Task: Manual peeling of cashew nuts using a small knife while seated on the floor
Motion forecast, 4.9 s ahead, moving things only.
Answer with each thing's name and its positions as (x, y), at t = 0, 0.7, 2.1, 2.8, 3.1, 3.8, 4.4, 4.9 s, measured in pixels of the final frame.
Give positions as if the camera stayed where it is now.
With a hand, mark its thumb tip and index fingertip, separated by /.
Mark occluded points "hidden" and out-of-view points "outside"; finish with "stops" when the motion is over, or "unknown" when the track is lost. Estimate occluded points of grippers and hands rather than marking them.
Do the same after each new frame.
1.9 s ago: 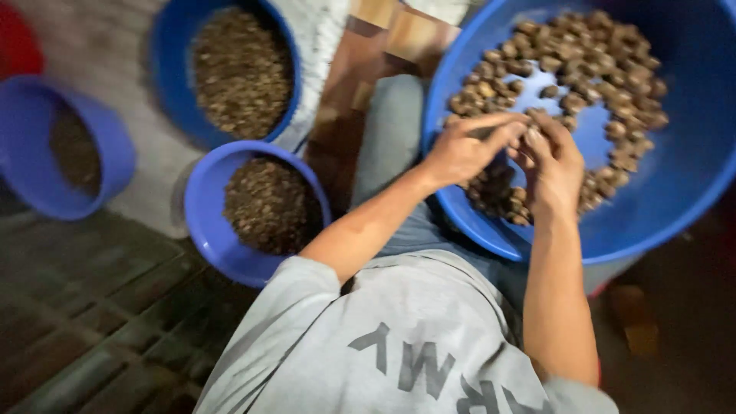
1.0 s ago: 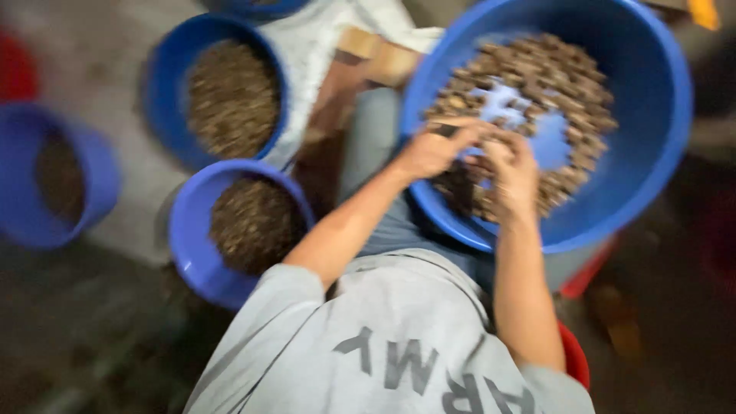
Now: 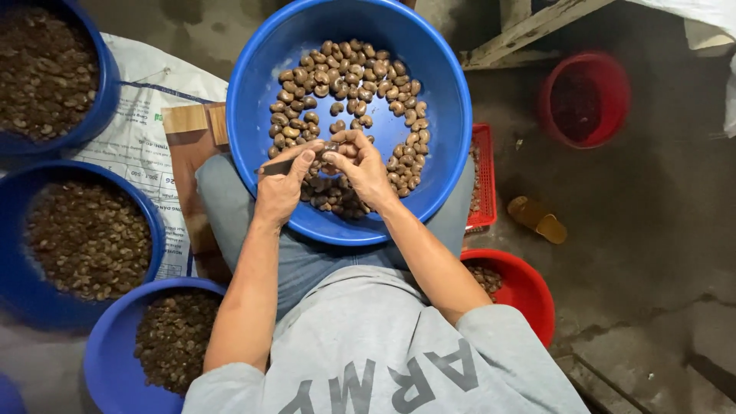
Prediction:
right hand: (332, 155)/(335, 138) (323, 160)/(327, 149) (334, 152)/(333, 142) (488, 269)/(491, 277) (504, 264)/(508, 266) (343, 148)/(338, 140) (336, 143)/(340, 137) (332, 151)/(337, 138)

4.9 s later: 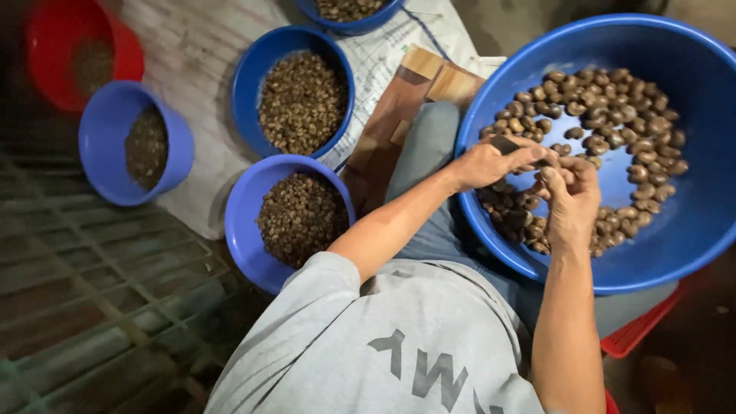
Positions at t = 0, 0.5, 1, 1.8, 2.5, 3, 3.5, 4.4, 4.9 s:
small dark knife: (506, 145) (511, 146) (511, 148) (511, 150) (507, 146) (512, 154) (515, 157) (509, 148) (523, 158)
brown cashew nut: (549, 161) (550, 165) (553, 162) (554, 159) (555, 158) (552, 168) (552, 168) (707, 322) hidden
left hand: (541, 150)/(550, 154) (541, 157)/(550, 157) (541, 160)/(550, 157) (544, 163)/(556, 157) (542, 154)/(555, 158) (540, 166)/(551, 160) (543, 170)/(556, 164) (535, 155)/(528, 152) (556, 164)/(550, 174)
right hand: (551, 170)/(564, 162) (540, 176)/(560, 169) (551, 171)/(560, 168) (552, 172)/(564, 162) (562, 170)/(567, 163) (553, 172)/(556, 161) (551, 174)/(551, 161) (702, 322)/(706, 317) (581, 395)/(597, 401)

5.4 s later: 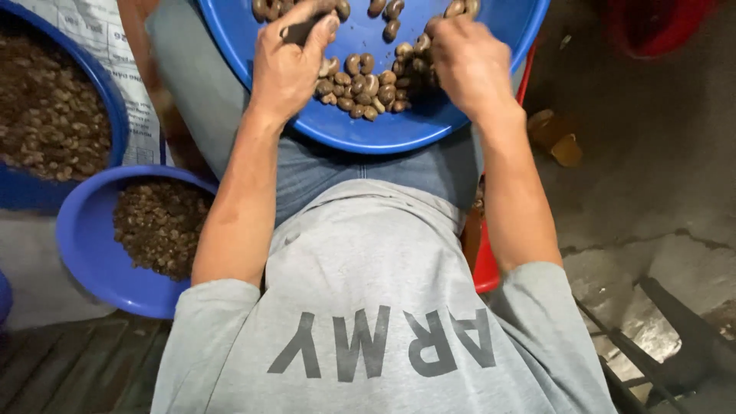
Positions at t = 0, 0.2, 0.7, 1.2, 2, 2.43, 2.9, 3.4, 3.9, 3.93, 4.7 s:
small dark knife: (299, 31) (306, 28) (305, 33) (306, 34) (310, 37) (308, 39) (298, 37) (303, 39) (302, 40) (302, 40) (297, 47)
brown cashew nut: hidden hidden (393, 19) (363, 24) (372, 27) (369, 35) (369, 26) (371, 36) (367, 39) (367, 38) (385, 51)
left hand: (333, 26)/(336, 4) (339, 25)/(337, 6) (351, 19)/(357, 11) (362, 24)/(369, 20) (364, 25)/(371, 20) (364, 27)/(369, 24) (353, 27)/(361, 22) (357, 29)/(362, 20) (359, 35)/(365, 26) (357, 32)/(364, 24) (351, 42)/(355, 25)
right hand: (440, 45)/(434, 24) (432, 44)/(423, 33) (398, 31)/(399, 15) (371, 35)/(369, 17) (369, 43)/(372, 16) (366, 46)/(371, 18) (374, 41)/(372, 25) (363, 48)/(369, 20) (360, 49)/(363, 24) (361, 51)/(362, 27) (391, 55)/(378, 42)

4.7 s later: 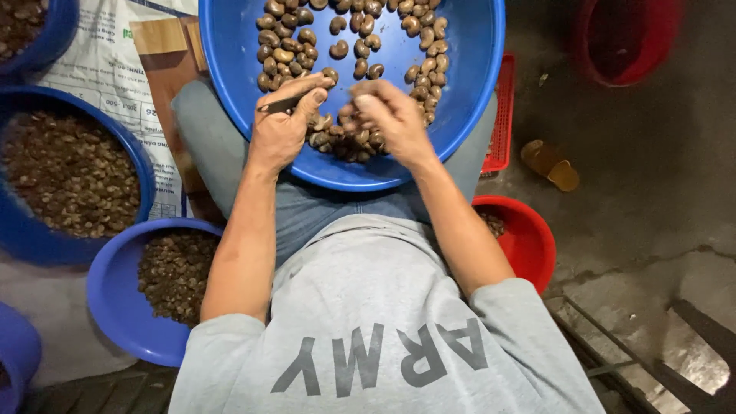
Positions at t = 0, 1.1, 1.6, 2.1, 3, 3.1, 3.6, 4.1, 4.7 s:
small dark knife: (282, 105) (300, 104) (316, 100) (258, 94) (292, 100) (296, 102) (301, 102) (296, 111) (294, 112)
left hand: (325, 96)/(329, 82) (325, 97)/(327, 84) (331, 91)/(335, 77) (296, 79)/(302, 67) (322, 90)/(321, 73) (324, 92)/(324, 75) (331, 92)/(330, 75) (340, 102)/(350, 92) (338, 105)/(347, 90)
right hand: (362, 101)/(351, 92) (400, 134)/(385, 98) (199, 360)/(196, 345) unknown

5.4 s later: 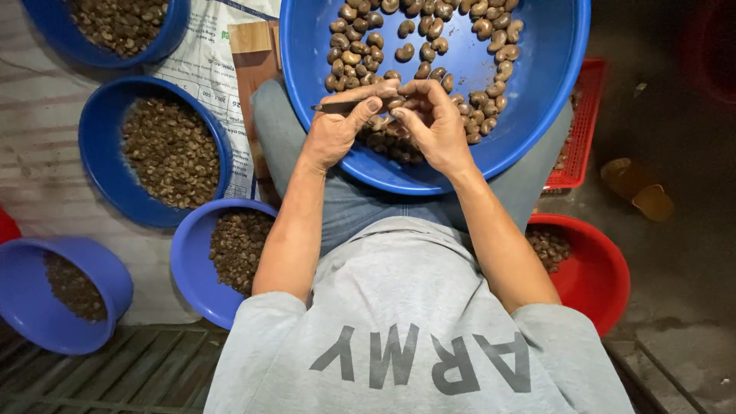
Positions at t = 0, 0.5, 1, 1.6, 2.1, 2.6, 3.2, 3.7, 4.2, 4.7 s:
left hand: (382, 96)/(392, 85) (383, 97)/(392, 87) (383, 95)/(392, 85) (386, 101)/(396, 88) (386, 102)/(397, 92) (385, 103)/(396, 90) (380, 100)/(386, 89) stops
right hand: (399, 111)/(404, 88) (397, 110)/(402, 83) (393, 112)/(405, 96) (395, 111)/(399, 103) (405, 108)/(393, 106) (410, 106)/(399, 105) (553, 222)/(554, 229) (571, 155)/(589, 136) (471, 102)/(468, 91) (404, 97)/(406, 74)

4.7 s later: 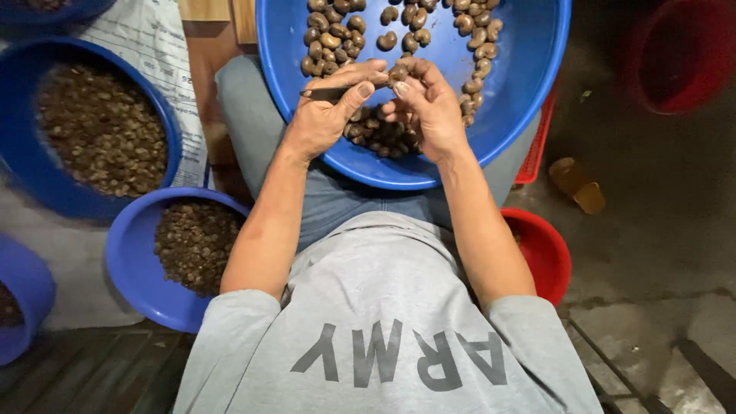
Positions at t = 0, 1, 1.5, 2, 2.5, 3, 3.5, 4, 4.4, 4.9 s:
small dark knife: (329, 93) (332, 97) (325, 97) (334, 97) (356, 97) (355, 96) (356, 97) (341, 88) stops
brown cashew nut: (398, 75) (390, 84) (392, 87) (425, 97) hidden hidden hidden hidden hidden hidden
brown cashew nut: hidden hidden hidden hidden hidden hidden hidden (400, 47) (391, 69) (395, 63)
left hand: (373, 88)/(384, 80) (376, 94)/(385, 84) (372, 92)/(382, 82) (376, 90)/(381, 80) (392, 92)/(399, 88) (391, 94)/(393, 83) (388, 94)/(395, 83) (377, 65)/(387, 54) (378, 71)/(391, 61) (376, 73)/(388, 62)
right hand: (401, 88)/(403, 65) (388, 99)/(390, 75) (391, 98)/(397, 77) (426, 115)/(442, 93) (509, 234)/(520, 234) (547, 109)/(559, 91) outside (410, 45)/(408, 41) (392, 77)/(395, 71) (401, 71)/(399, 65)

